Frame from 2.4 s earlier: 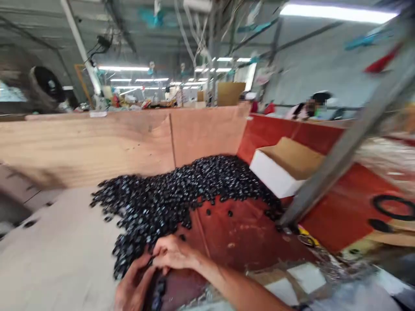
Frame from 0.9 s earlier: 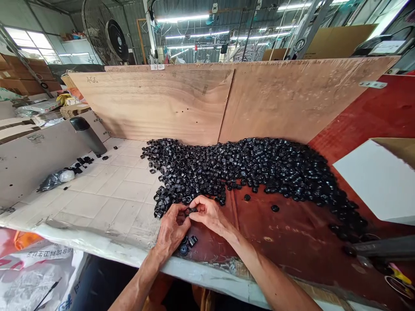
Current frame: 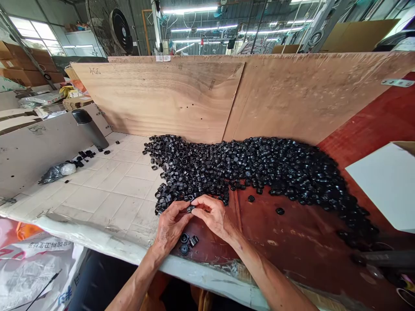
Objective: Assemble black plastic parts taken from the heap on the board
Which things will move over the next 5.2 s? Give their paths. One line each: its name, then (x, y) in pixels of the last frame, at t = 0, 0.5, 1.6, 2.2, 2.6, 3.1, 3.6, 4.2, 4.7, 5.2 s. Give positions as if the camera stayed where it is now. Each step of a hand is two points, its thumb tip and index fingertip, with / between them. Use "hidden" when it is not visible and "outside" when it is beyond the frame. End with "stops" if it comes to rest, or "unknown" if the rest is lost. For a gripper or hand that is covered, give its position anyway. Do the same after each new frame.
black plastic round part: (189, 209) (188, 208) (188, 208) (187, 209) (190, 219) (197, 219) (195, 237) stops
black plastic round part: (192, 207) (191, 208) (191, 208) (191, 209) (194, 213) (197, 216) hidden hidden hidden hidden
black plastic round part: hidden hidden hidden hidden hidden hidden (203, 206) (196, 211) (194, 214) (189, 213)
left hand: (190, 213)/(190, 206) (190, 214)/(191, 207) (189, 213)/(191, 204) (190, 214)/(191, 206) (191, 222)/(195, 219) (173, 213)/(174, 206) (181, 217)/(183, 216) (183, 215)/(185, 215) (183, 220)/(187, 215) (185, 221)/(185, 213)
right hand: (195, 210)/(192, 207) (194, 210)/(190, 208) (194, 205)/(200, 218) (195, 208)/(197, 214) (193, 215)/(195, 219) (201, 222)/(197, 219) (211, 214)/(204, 206) (199, 217)/(199, 214) (196, 218)/(192, 215) (192, 216)/(188, 213)

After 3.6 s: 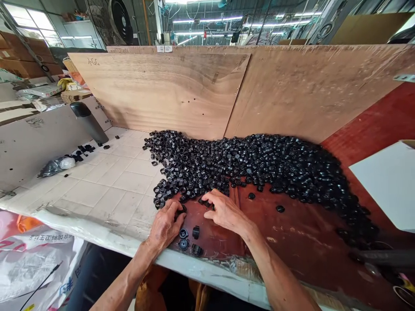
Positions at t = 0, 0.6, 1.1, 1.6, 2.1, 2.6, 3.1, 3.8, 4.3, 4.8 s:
black plastic round part: (180, 212) (182, 208) (181, 213) (184, 211) (184, 211) (183, 211) (184, 210) (184, 211) (184, 211) (187, 225)
black plastic round part: (202, 202) (195, 207) (194, 210) (189, 210) (187, 209) (186, 210) (187, 210) (187, 211) (187, 211) (190, 225)
left hand: (181, 213)/(182, 212) (182, 211)/(184, 211) (182, 216)/(186, 211) (184, 217)/(184, 209) (185, 217)/(184, 209) (185, 218)/(184, 211) (184, 216)/(183, 210) (185, 217)/(183, 210) (185, 217)/(184, 210) (185, 231)/(193, 223)
right hand: (210, 211)/(204, 202) (198, 213)/(198, 210) (195, 215)/(191, 211) (191, 212)/(187, 209) (189, 211)/(187, 206) (190, 208)/(193, 220) (188, 212)/(191, 217) (189, 212)/(189, 214) (191, 212)/(189, 213) (202, 231)/(208, 231)

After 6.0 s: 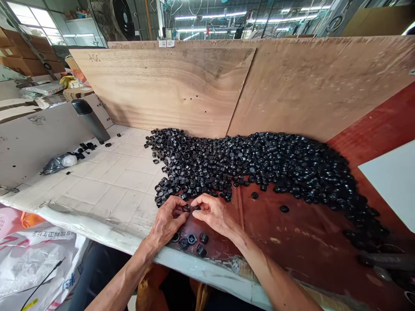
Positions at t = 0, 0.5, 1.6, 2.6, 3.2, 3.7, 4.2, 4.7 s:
right hand: (196, 214)/(192, 208) (195, 209)/(191, 206) (191, 206)/(190, 207) (193, 207)/(194, 213) (201, 210)/(195, 209) (194, 211)/(193, 204) (195, 207)/(194, 200) (193, 208)/(189, 208)

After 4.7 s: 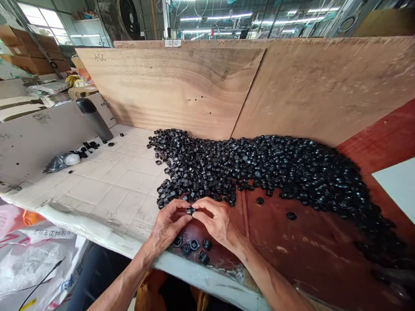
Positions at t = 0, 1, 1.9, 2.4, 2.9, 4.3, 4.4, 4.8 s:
black plastic round part: (189, 211) (192, 211) (190, 209) (191, 211) (191, 211) (190, 210) (191, 210) (197, 233)
left hand: (190, 217)/(190, 209) (191, 218)/(191, 211) (190, 215)/(188, 210) (190, 217)/(191, 210) (191, 216)/(190, 210) (190, 215)/(189, 210) (190, 216)/(189, 210) (196, 224)/(193, 224)
right hand: (196, 212)/(192, 212) (193, 210)/(202, 219) (198, 212)/(192, 205) (196, 212)/(193, 212) (198, 212)/(193, 213) (197, 214)/(196, 216) (197, 215)/(195, 215) (205, 218)/(215, 223)

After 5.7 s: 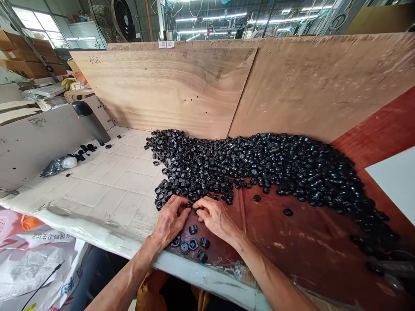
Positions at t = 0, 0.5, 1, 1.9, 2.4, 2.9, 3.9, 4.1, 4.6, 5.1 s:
right hand: (203, 211)/(195, 212) (197, 209)/(193, 204) (197, 207)/(195, 203) (194, 209)/(192, 200) (194, 210)/(191, 209) (194, 208)/(193, 201) (194, 210)/(197, 217) (197, 206)/(198, 217) (196, 208)/(196, 214) (195, 211)/(194, 212)

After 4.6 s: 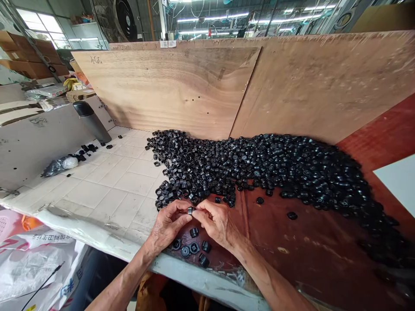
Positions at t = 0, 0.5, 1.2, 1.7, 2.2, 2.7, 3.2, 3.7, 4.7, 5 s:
black plastic round part: (189, 211) (190, 210) (204, 230) stops
black plastic round part: hidden hidden (205, 208) (202, 211) (195, 211) stops
left hand: (191, 216)/(191, 211) (192, 216)/(191, 211) (193, 217)/(187, 222) (189, 217)/(192, 210) (191, 218)/(189, 206) (191, 217)/(190, 210) stops
right hand: (197, 211)/(197, 217) (196, 214)/(195, 214) (215, 212)/(220, 216) (204, 216)/(199, 211) (198, 214)/(199, 216) (195, 213)/(193, 210) (193, 210)/(198, 218) (198, 207)/(197, 215) (197, 210)/(197, 214) (196, 213)/(196, 214)

